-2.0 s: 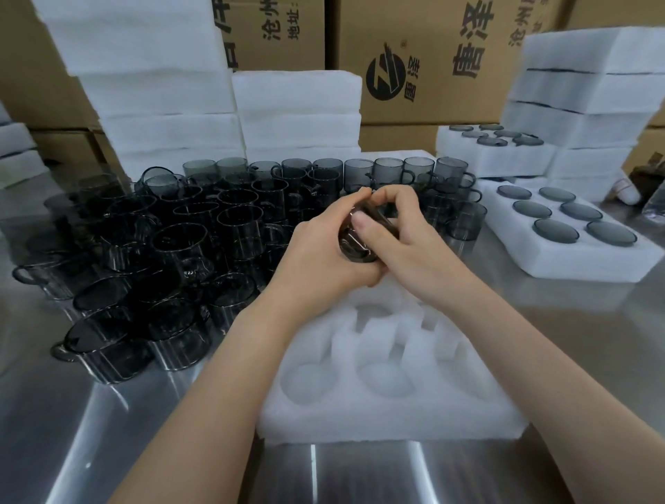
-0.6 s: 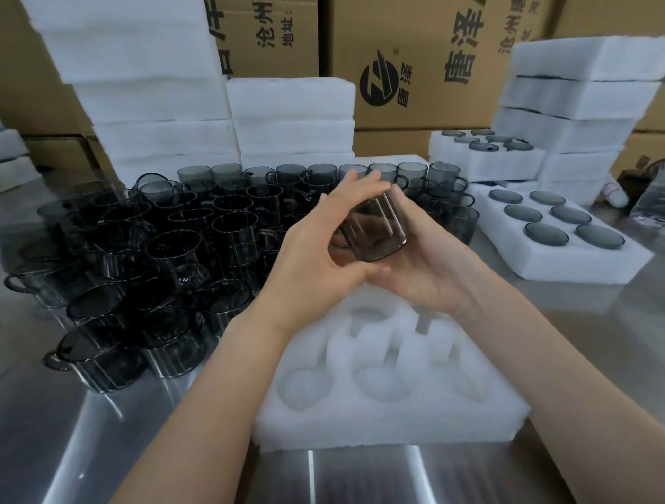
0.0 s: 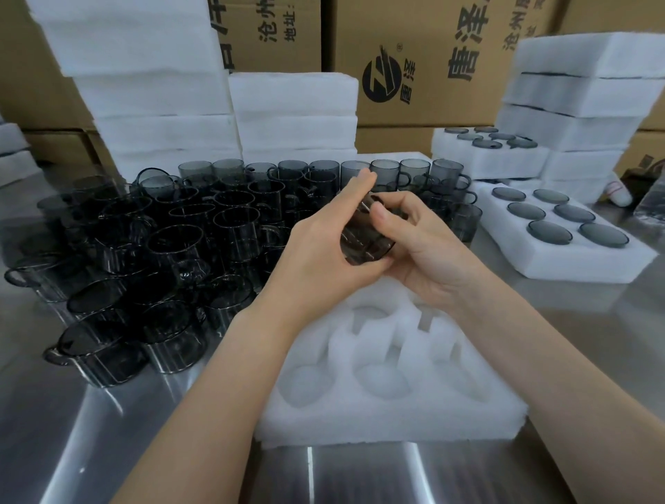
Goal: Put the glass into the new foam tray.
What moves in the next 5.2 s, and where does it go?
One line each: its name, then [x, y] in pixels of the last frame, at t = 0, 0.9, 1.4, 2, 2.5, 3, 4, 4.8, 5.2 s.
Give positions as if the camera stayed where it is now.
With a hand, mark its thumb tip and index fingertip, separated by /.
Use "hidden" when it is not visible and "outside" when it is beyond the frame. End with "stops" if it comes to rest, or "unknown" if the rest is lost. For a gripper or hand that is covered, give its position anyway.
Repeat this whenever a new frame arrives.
smoky glass mug: [366, 233] [370, 224] [368, 222] [363, 212] [343, 215] [331, 253] [303, 297] hidden hidden
left hand: [390, 258]/[371, 173] [373, 256]/[367, 178] [380, 263]/[372, 190] [370, 230]/[357, 178] [304, 170]/[355, 195] [273, 181]/[300, 175] [299, 216]/[316, 216] [359, 269]/[366, 279] [353, 272]/[342, 277]
right hand: [372, 212]/[368, 203] [387, 195]/[395, 197] [383, 205]/[360, 202] [390, 195]/[353, 211] [373, 216]/[374, 231] [347, 271]/[335, 206] [314, 307]/[276, 266] [273, 193]/[258, 189] [238, 238]/[243, 235]

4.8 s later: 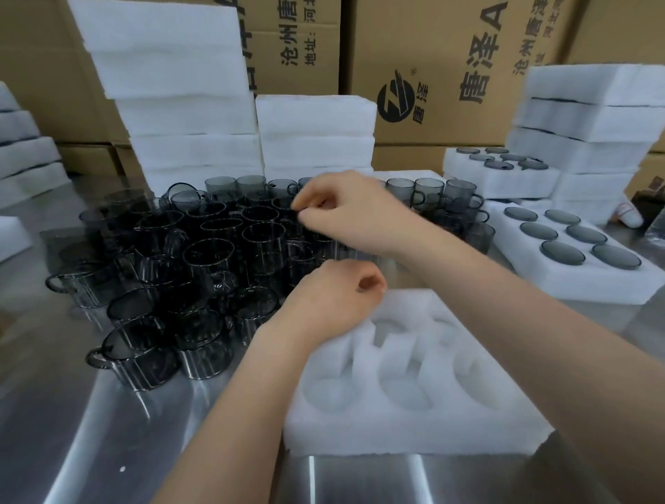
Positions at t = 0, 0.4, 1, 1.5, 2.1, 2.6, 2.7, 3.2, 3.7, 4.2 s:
smoky glass mug: [265, 248] [267, 248] [364, 228] [369, 247] [383, 258] [382, 248] [376, 242] [388, 256] [369, 230] [381, 242]
left hand: [379, 285]/[386, 295] [374, 287]/[361, 291] [391, 253]/[344, 191] [387, 284]/[369, 219] [393, 298]/[391, 228] [394, 287]/[384, 220] [389, 282]/[378, 219] [409, 293]/[397, 228] [391, 257]/[364, 206] [394, 270]/[379, 209]
right hand: [303, 212]/[288, 208] [265, 252]/[270, 249] [365, 240]/[382, 188] [384, 261]/[374, 219] [369, 270]/[395, 236] [398, 226]/[393, 228] [400, 237]/[378, 217] [372, 246]/[395, 232] [397, 225]/[362, 216] [388, 246]/[393, 223]

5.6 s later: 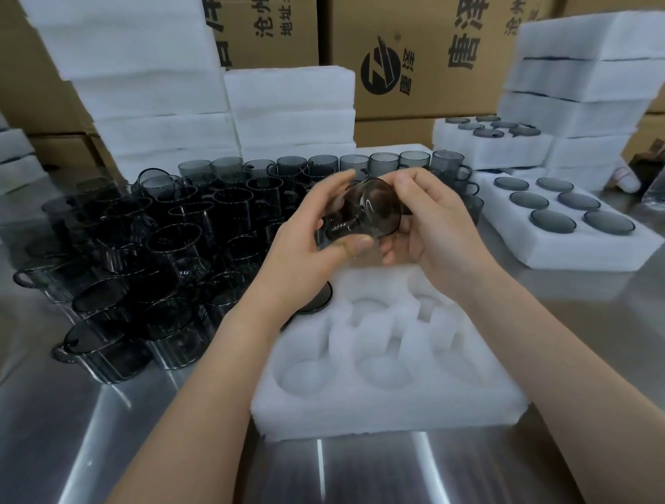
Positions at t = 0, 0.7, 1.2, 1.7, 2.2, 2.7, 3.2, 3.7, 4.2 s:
smoky glass mug: [364, 211] [357, 213] [358, 211] [365, 208] [365, 219] [366, 221] [366, 221] [371, 216] [359, 227]
left hand: [371, 240]/[355, 176] [370, 242]/[360, 182] [380, 237]/[351, 177] [379, 250]/[357, 167] [383, 248]/[363, 175] [383, 260]/[364, 170] [380, 251]/[361, 167] [386, 263]/[364, 158] [336, 258]/[376, 187]
right hand: [388, 175]/[379, 191] [343, 217]/[353, 174] [375, 182]/[363, 152] [386, 168]/[334, 190] [382, 180]/[351, 204] [374, 182]/[334, 196] [374, 192]/[367, 186] [387, 179]/[392, 189] [378, 193]/[390, 217]

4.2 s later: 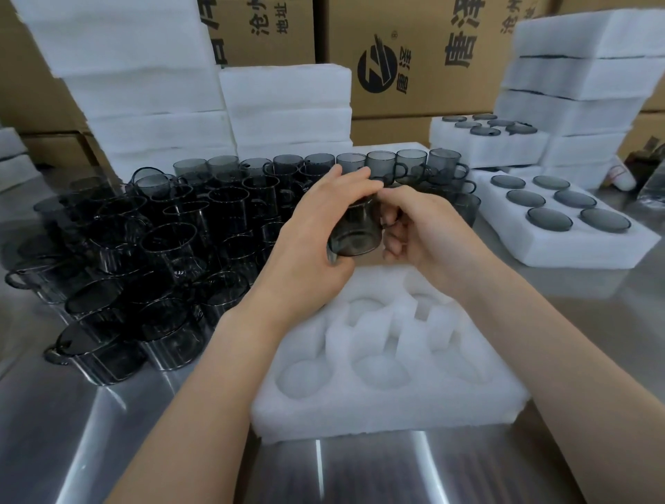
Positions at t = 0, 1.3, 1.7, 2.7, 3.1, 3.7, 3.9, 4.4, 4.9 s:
smoky glass mug: [355, 225] [345, 208] [351, 211] [386, 248] [364, 281] [351, 298] [357, 310] [367, 291] [367, 291]
left hand: [333, 257]/[372, 185] [354, 237]/[354, 171] [358, 237]/[354, 173] [321, 212]/[331, 198] [308, 223]/[328, 216] [309, 224]/[330, 218] [307, 219]/[325, 214] [261, 252]/[264, 248] [247, 252]/[262, 238]
right hand: [374, 191]/[387, 216] [379, 179]/[380, 195] [390, 186]/[381, 190] [363, 231]/[367, 224] [328, 263]/[362, 254] [313, 293]/[334, 255] [315, 279]/[331, 244] [381, 221]/[368, 229] [377, 227]/[364, 235]

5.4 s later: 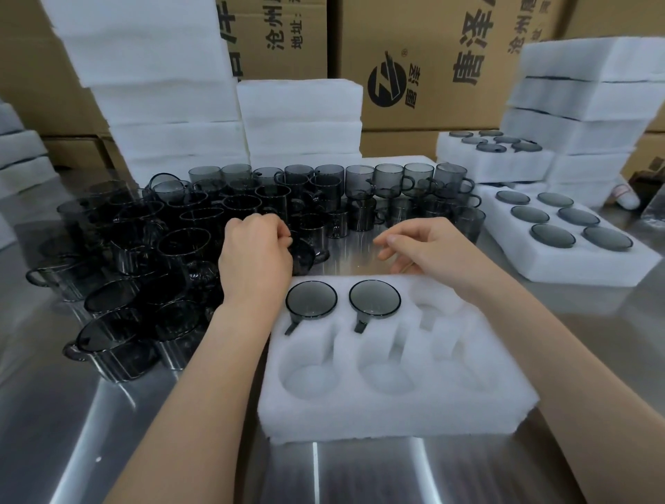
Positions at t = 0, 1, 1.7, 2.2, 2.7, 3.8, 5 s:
smoky glass mug: [294, 255] [362, 218] [371, 228] [370, 225] [350, 218] [369, 238] [359, 208]
left hand: [279, 231]/[281, 232] [361, 255]/[346, 192] [370, 266]/[360, 199] [368, 267]/[359, 200] [357, 253]/[350, 183] [374, 242]/[369, 214] [365, 235]/[357, 195]
right hand: [387, 237]/[374, 244] [387, 212]/[372, 205] [357, 252]/[375, 214] [391, 209]/[380, 217] [381, 214]/[386, 231] [390, 195]/[387, 228] [392, 216]/[366, 188]

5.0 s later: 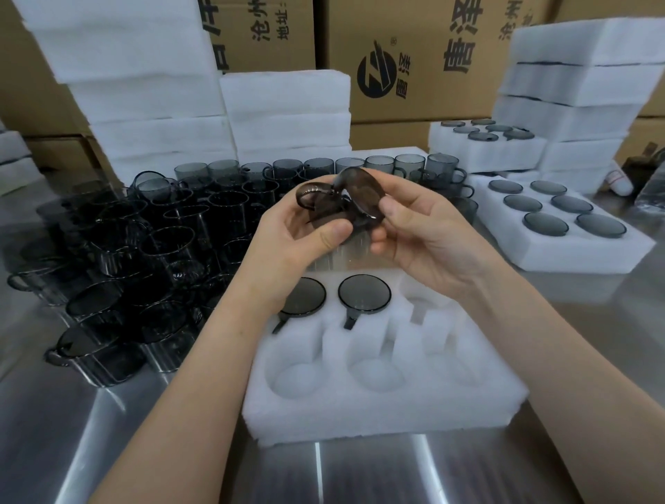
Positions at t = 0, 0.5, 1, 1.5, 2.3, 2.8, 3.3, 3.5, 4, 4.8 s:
smoky glass mug: [345, 201] [361, 213] [345, 217] [354, 225] [359, 211] [366, 207] [362, 207] [372, 211] [369, 211] [366, 207]
left hand: [351, 228]/[343, 187] [364, 248]/[341, 174] [365, 250]/[356, 175] [370, 259]/[365, 176] [359, 237]/[343, 170] [357, 244]/[338, 165] [364, 237]/[346, 167] [364, 243]/[359, 173] [377, 249]/[351, 164] [367, 243]/[341, 171]
right hand: [379, 207]/[352, 180] [389, 175]/[399, 205] [355, 203]/[328, 207] [364, 183]/[326, 210] [378, 180]/[350, 191] [383, 171]/[328, 195] [386, 172]/[347, 193] [389, 176]/[357, 187] [369, 186]/[365, 194] [405, 157]/[385, 198]

